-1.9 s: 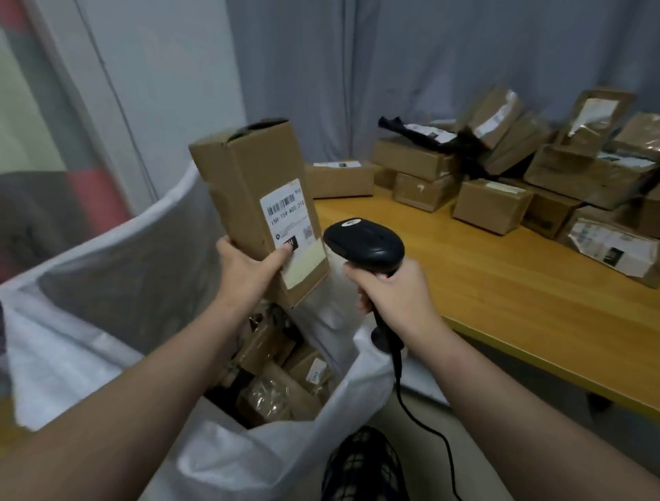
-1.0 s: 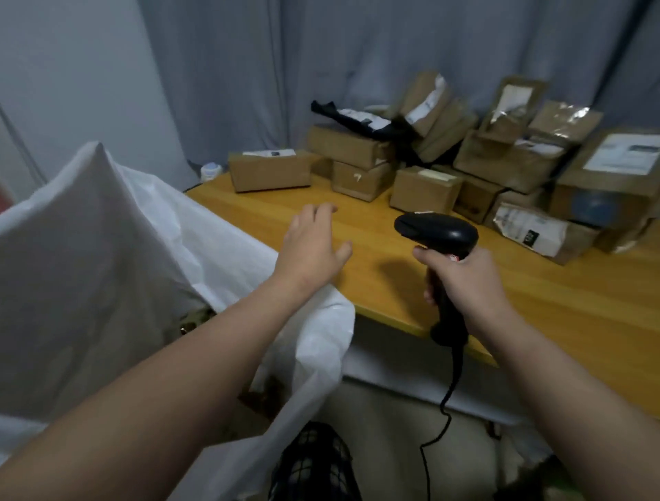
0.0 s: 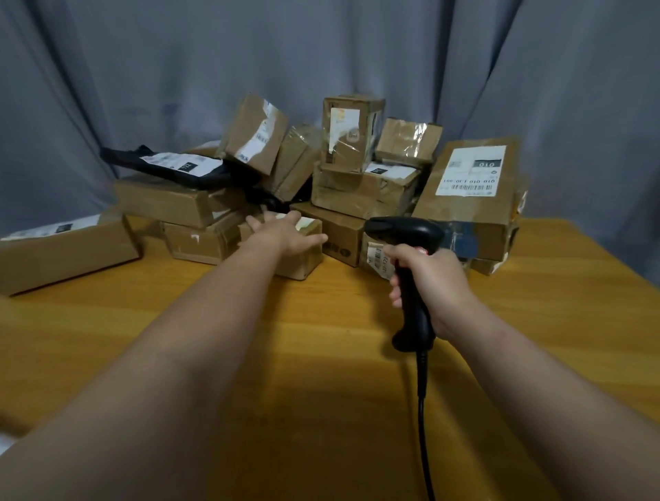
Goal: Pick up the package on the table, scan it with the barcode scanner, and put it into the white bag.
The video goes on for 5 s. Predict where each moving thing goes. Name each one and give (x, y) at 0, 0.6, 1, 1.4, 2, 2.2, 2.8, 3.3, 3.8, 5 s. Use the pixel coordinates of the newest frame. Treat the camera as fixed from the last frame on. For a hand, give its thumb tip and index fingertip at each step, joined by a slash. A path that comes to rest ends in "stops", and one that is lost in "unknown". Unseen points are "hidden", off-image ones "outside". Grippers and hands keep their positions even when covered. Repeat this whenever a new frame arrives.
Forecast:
black barcode scanner: (410, 263) (443, 409) (499, 494) (497, 496) (495, 492) (495, 488) outside outside outside outside
small cardboard box labelled 502: (286, 246) (314, 332) (319, 404) (338, 402) (315, 424) (318, 412) (331, 413) (352, 422) (328, 392) (268, 420)
left hand: (327, 234)/(297, 211) (326, 345)/(328, 303) (369, 435)/(334, 354) (315, 394)/(290, 377) (359, 421)/(317, 344) (373, 388)/(342, 302) (323, 466)/(260, 339) (316, 405)/(306, 362) (287, 378)/(275, 334) (218, 401)/(207, 337)
right hand: (383, 247)/(385, 262) (401, 385)/(410, 400) (455, 467)/outside (452, 473)/outside (451, 472)/outside (454, 470)/(454, 499) (448, 476)/outside outside outside outside

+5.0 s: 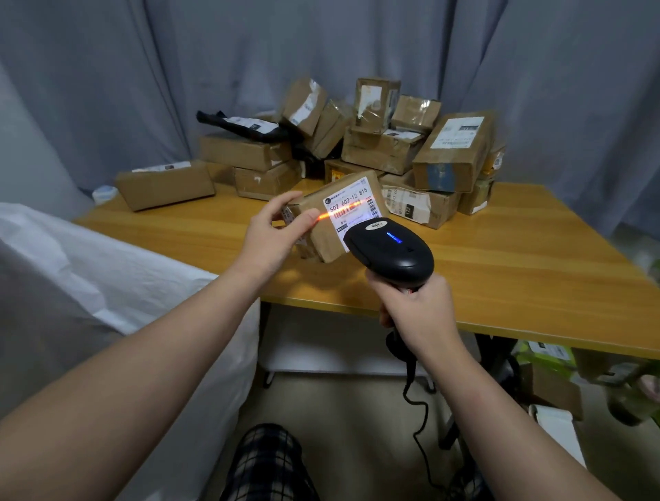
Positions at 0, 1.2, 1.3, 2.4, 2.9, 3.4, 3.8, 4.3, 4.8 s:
black barcode scanner: (393, 269) (206, 290) (237, 272) (494, 167) (529, 153) (446, 203) (455, 247) (420, 263) (422, 263)
small cardboard box labelled 502: (336, 215) (51, 380) stops
large cardboard box labelled 010: (455, 150) (455, 150) (455, 150) (450, 155) (425, 174) (364, 259) (344, 231) (335, 221) (335, 220)
left hand: (313, 210)/(304, 190) (119, 292)/(106, 267) (160, 275)/(151, 250) (435, 148)/(421, 160) (423, 179)/(433, 103) (378, 267)/(363, 221) (344, 240)/(313, 215) (344, 249)/(307, 221) (342, 247)/(306, 220)
right hand: (366, 273)/(376, 291) (187, 302)/(200, 304) (215, 282)/(229, 287) (466, 150)/(472, 156) (475, 183)/(492, 152) (417, 230)/(425, 191) (424, 246)/(425, 262) (393, 263)/(400, 276) (395, 263)/(400, 272)

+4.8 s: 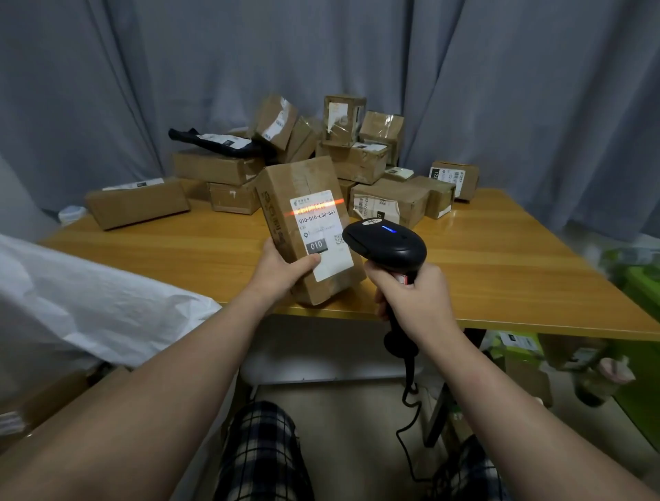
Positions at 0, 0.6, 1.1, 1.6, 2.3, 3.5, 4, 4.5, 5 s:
black barcode scanner: (390, 263) (217, 254) (163, 336) (239, 288) (444, 216) (431, 253) (407, 254) (410, 277) (425, 280)
large cardboard box labelled 010: (310, 229) (114, 217) (83, 373) (130, 375) stops
cardboard box labelled 122: (388, 202) (388, 202) (388, 202) (388, 202) (388, 202) (367, 235) (349, 249) (362, 238) (378, 230)
left hand: (318, 254)/(282, 230) (153, 257)/(88, 240) (115, 383)/(42, 393) (170, 287)/(126, 257) (396, 213)/(383, 190) (341, 259)/(332, 243) (337, 256)/(319, 240) (353, 211)/(358, 188) (366, 210)/(368, 188)
right hand: (366, 264)/(371, 273) (190, 263)/(208, 277) (138, 347)/(157, 337) (218, 295)/(235, 306) (427, 206)/(428, 218) (407, 249)/(413, 244) (381, 253)/(389, 240) (386, 263)/(387, 263) (400, 279)/(411, 298)

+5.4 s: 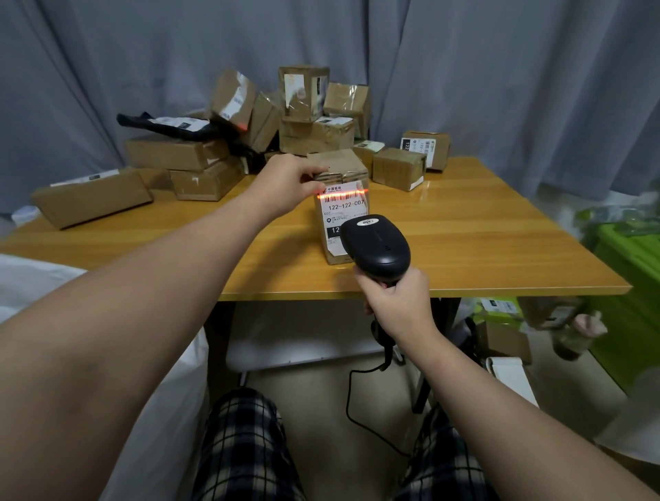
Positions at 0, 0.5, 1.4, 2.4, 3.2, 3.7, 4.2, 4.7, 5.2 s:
black barcode scanner: (377, 262) (376, 275) (385, 260) (113, 294) (150, 275) (345, 171) (361, 116) (353, 122) (346, 192)
cardboard box labelled 122: (341, 207) (342, 206) (342, 209) outside (31, 383) stops
taped cardboard box labelled 070: (303, 93) (303, 93) (303, 93) (303, 93) (303, 93) (303, 93) (310, 86) (276, 109) (296, 207)
left hand: (322, 185)/(325, 163) (322, 184)/(325, 162) (352, 160)/(326, 163) outside (61, 291)/(61, 281) (291, 189)/(290, 168) (322, 84)/(298, 55) (269, 123)/(238, 105) (296, 235)/(260, 201)
right hand: (355, 268)/(365, 284) (350, 283)/(363, 295) (355, 272)/(365, 263) (78, 317)/(94, 310) (122, 292)/(140, 287) (321, 161)/(324, 170) (342, 108)/(346, 116) (333, 115)/(335, 119) (319, 187)/(320, 180)

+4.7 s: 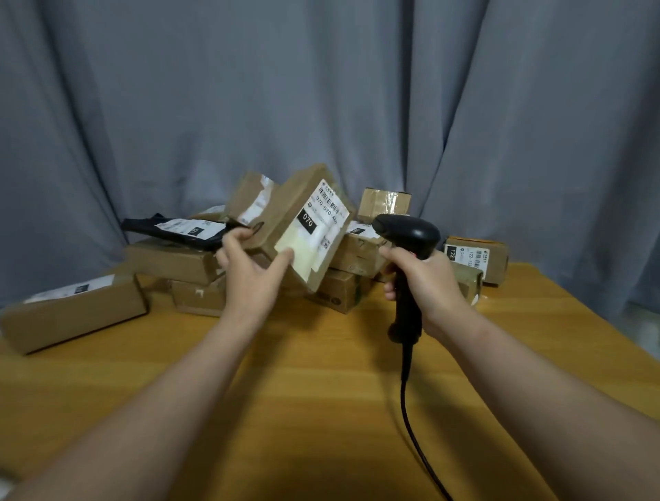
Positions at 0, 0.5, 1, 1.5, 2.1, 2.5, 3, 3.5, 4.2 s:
black barcode scanner: (407, 260) (410, 398) (393, 478) (377, 487) outside outside outside outside (112, 489)
taped cardboard box labelled 070: (302, 227) (322, 384) (285, 379) (284, 381) (225, 375) outside outside hidden hidden
left hand: (293, 251)/(255, 229) (325, 467)/(271, 368) (282, 415)/(258, 381) (282, 418)/(256, 381) (224, 429)/(199, 399) outside outside outside outside
right hand: (380, 251)/(381, 254) (367, 390)/(366, 368) (347, 483)/outside (331, 491)/outside outside outside outside outside outside

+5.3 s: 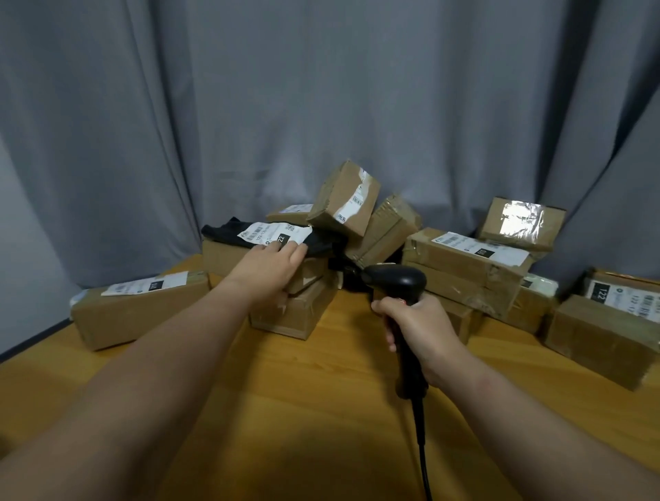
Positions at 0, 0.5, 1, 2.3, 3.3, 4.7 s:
black barcode scanner: (400, 306) (499, 345) (543, 444) hidden hidden outside
black plastic mailer: (273, 236) (328, 296) (370, 367) outside outside outside
wide flat cardboard box: (258, 263) (309, 340) (362, 459) (323, 436) stops
plain taped cardboard box: (296, 308) (357, 403) outside outside stops
left hand: (285, 286)/(304, 238) (313, 397)/(345, 331) outside/(347, 394) outside outside outside
right hand: (371, 303)/(379, 317) (450, 329)/(451, 332) (480, 440)/(489, 429) outside unknown

